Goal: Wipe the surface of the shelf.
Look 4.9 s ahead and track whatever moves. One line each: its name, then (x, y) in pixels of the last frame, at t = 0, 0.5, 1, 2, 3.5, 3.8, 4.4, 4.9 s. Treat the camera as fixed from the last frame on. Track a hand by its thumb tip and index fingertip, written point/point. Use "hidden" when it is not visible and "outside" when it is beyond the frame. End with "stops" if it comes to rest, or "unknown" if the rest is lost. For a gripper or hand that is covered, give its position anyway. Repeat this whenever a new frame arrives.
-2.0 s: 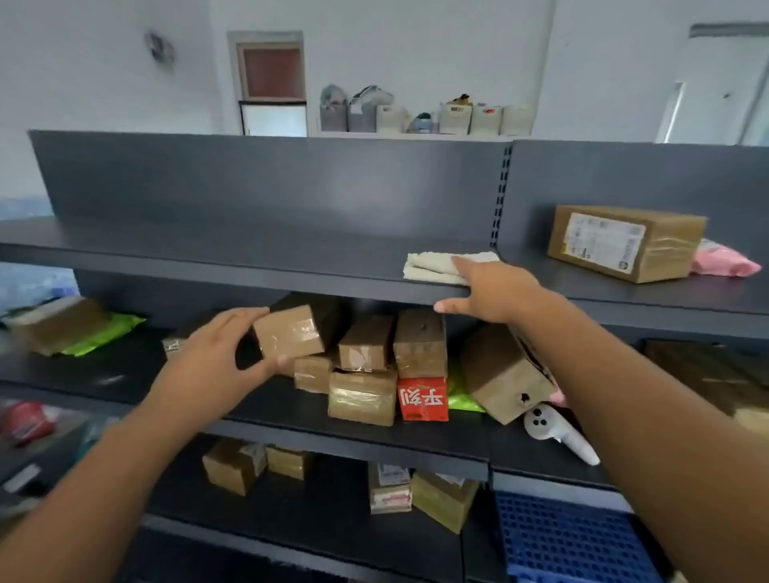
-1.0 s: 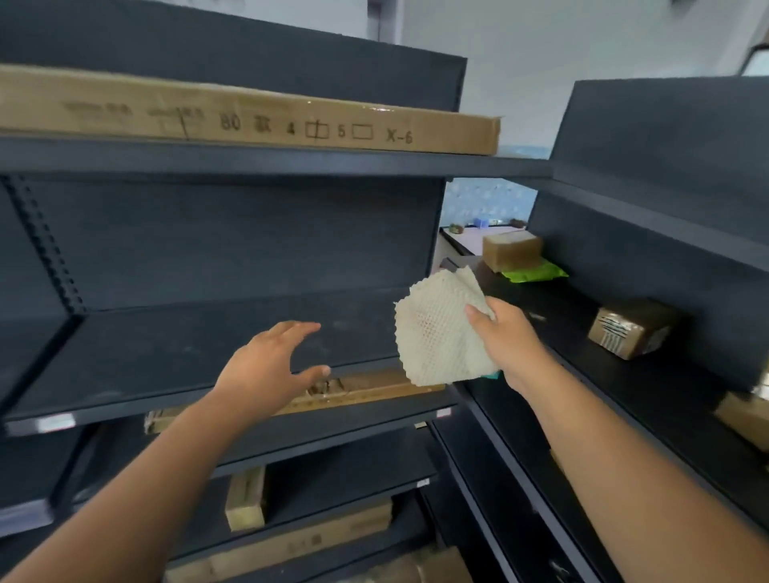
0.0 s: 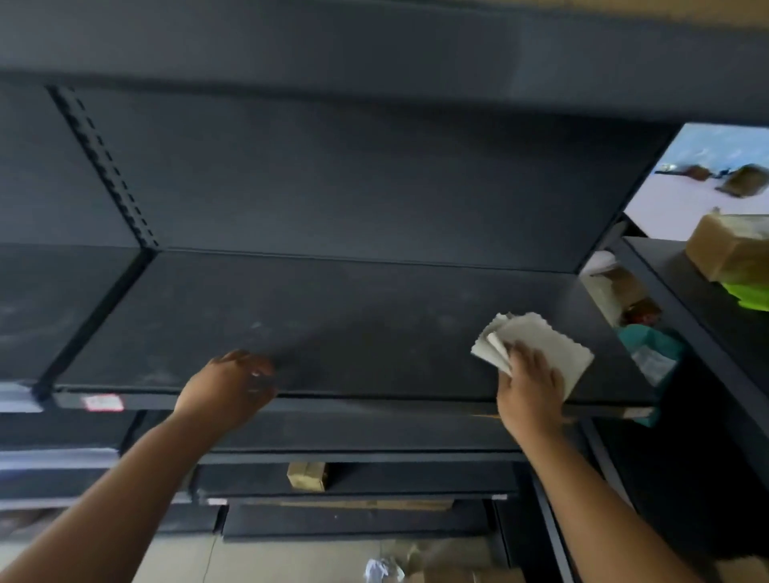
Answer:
off-white rag: (536, 347) (387, 285) (479, 297) (487, 274) (159, 320) (304, 296) (367, 293) (254, 267)
left hand: (273, 390)/(272, 371) (240, 384)/(248, 376) (235, 382)/(242, 372) (235, 386)/(242, 370) (98, 399)/(112, 381) (94, 401)/(110, 379) (88, 382)/(104, 388) (90, 382)/(109, 384)
right hand: (507, 378)/(513, 355) (410, 282)/(405, 275) (459, 312)/(455, 303) (469, 283)/(469, 278) (167, 326)/(164, 315) (323, 286)/(326, 281) (347, 304)/(355, 300) (279, 257)/(279, 252)

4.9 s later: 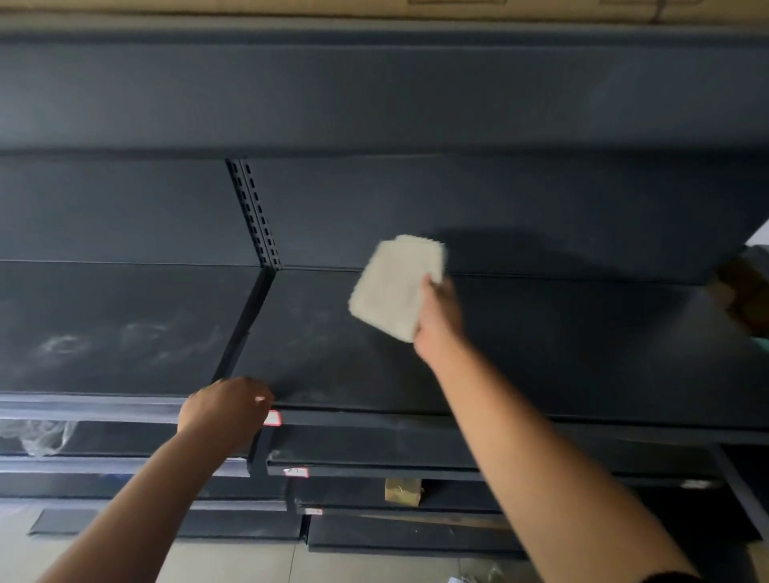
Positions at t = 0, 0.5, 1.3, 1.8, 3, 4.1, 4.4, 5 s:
off-white rag: (396, 286) (375, 344) (354, 318) (308, 264) (348, 296) (160, 337) (9, 319) (228, 308)
left hand: (259, 397)/(270, 399) (241, 410)/(252, 395) (122, 402)/(136, 379) (122, 401)/(136, 377) (109, 407)/(138, 379) outside/(3, 377) stops
right hand: (422, 276)/(420, 271) (353, 370)/(344, 354) (333, 326)/(335, 317) (329, 264)/(331, 257) (346, 294)/(347, 292) (135, 356)/(147, 350) (25, 313)/(28, 311) (202, 309)/(214, 303)

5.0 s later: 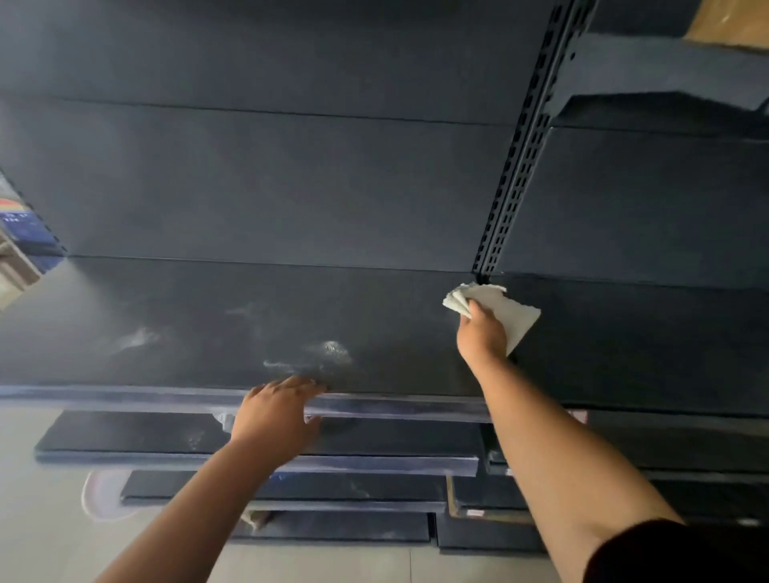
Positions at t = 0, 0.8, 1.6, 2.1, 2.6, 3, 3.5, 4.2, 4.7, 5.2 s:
off-white rag: (495, 313) (507, 273) (376, 256) (244, 326) (348, 285) (147, 288) (373, 277) (266, 262) (293, 336) (146, 297)
left hand: (320, 412)/(326, 377) (325, 406)/(326, 377) (223, 382)/(241, 382) (196, 379)/(202, 389) (168, 386)/(182, 386) (156, 390)/(181, 387) (165, 382)/(185, 385) (169, 386)/(182, 386) (126, 396)/(159, 377) (57, 395)/(85, 376)
right hand: (470, 314)/(469, 308) (488, 281)/(486, 273) (383, 281)/(377, 259) (232, 334)/(230, 325) (325, 296)/(331, 281) (172, 281)/(172, 271) (360, 285)/(363, 268) (278, 254)/(281, 242) (260, 343)/(265, 327) (163, 289)/(155, 270)

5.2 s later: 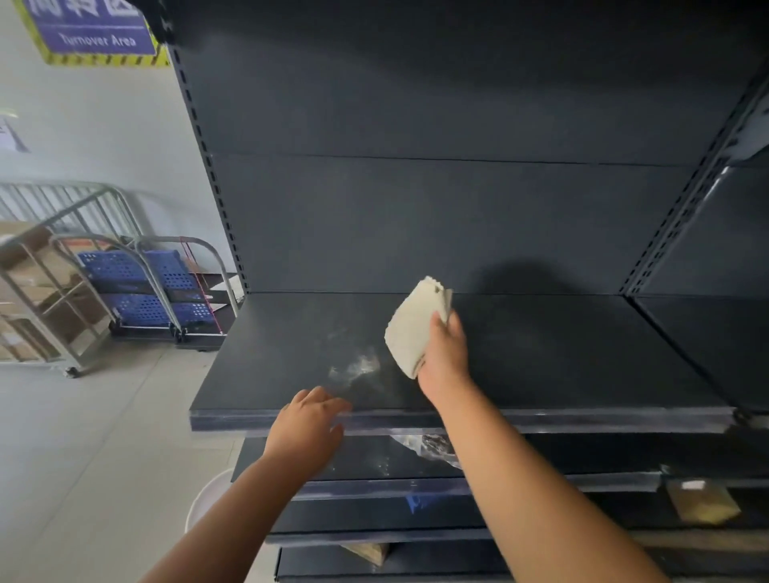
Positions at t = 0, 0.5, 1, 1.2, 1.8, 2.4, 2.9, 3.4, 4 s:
off-white rag: (416, 325) (451, 359) (328, 318) (436, 283) (258, 311) (492, 325) (241, 313) (439, 299) (251, 269)
left hand: (342, 419)/(354, 401) (307, 416)/(323, 404) (273, 417)/(290, 402) (276, 413)/(288, 403) (267, 414)/(283, 412) (269, 405)/(287, 408) (249, 407)/(266, 404) (228, 401)/(237, 401) (205, 402)/(206, 404)
right hand: (429, 317)/(426, 300) (430, 377)/(417, 358) (357, 309)/(352, 299) (434, 305)/(433, 284) (280, 308)/(281, 298) (472, 336)/(469, 322) (261, 307)/(255, 296) (417, 299)/(416, 281) (284, 265)/(289, 255)

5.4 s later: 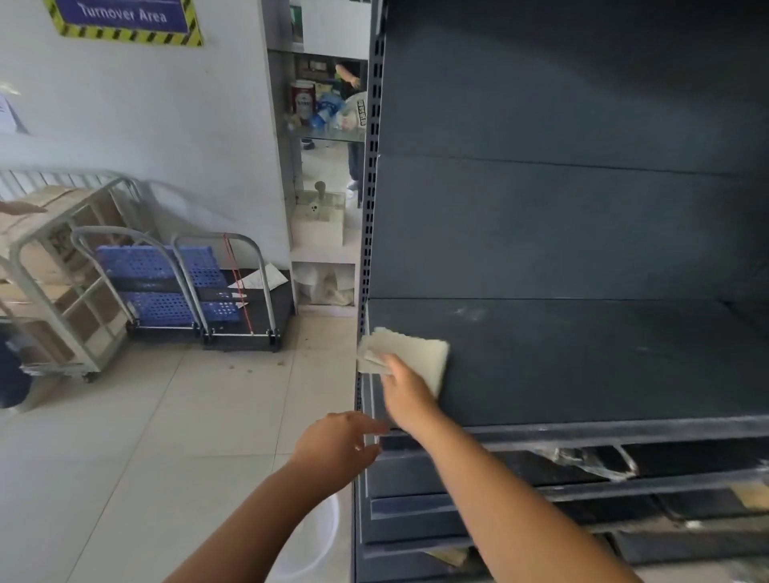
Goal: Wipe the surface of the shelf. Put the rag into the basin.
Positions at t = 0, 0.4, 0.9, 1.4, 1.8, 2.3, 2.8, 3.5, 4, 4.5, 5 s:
off-white rag: (406, 358) (409, 328) (350, 375) (556, 279) (403, 314) (342, 348) (221, 439) (237, 467) (276, 509) (294, 522) (281, 518)
left hand: (379, 445)/(391, 430) (367, 453)/(375, 442) (335, 411)/(343, 408) (388, 425)/(399, 421) (387, 424)/(402, 428) (338, 451)/(342, 449) (181, 439)/(212, 444) (208, 473)/(213, 461) (256, 513)/(262, 503) (278, 527)/(284, 520) (270, 521)/(274, 501)
right hand: (386, 371)/(376, 356) (431, 319)/(422, 296) (357, 377)/(347, 361) (541, 295)/(537, 277) (386, 328)/(374, 320) (344, 341)/(335, 328) (256, 403)/(244, 399) (268, 474)/(270, 453) (299, 513)/(297, 501) (314, 523)/(309, 519) (293, 513)/(293, 501)

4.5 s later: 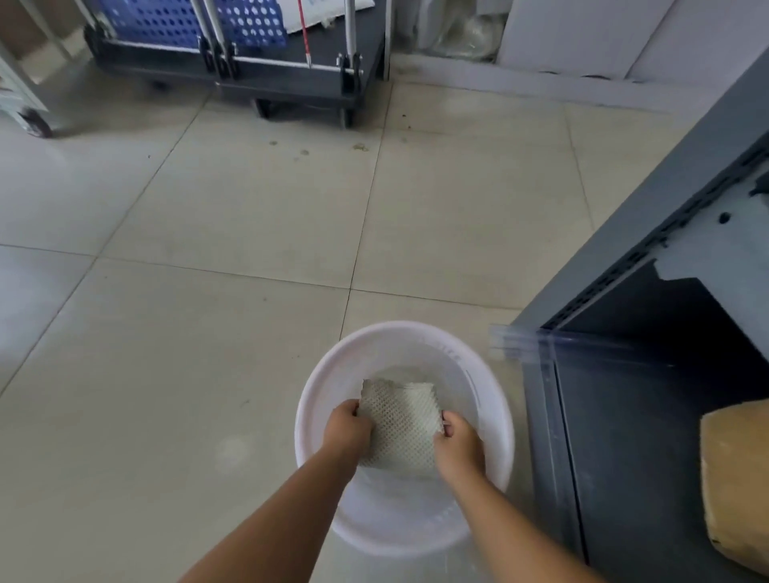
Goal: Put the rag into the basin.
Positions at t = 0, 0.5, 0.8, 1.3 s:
left hand: (364, 427)/(376, 414) (359, 437)/(368, 382) unknown
right hand: (443, 433)/(431, 421) (425, 425)/(420, 390) unknown

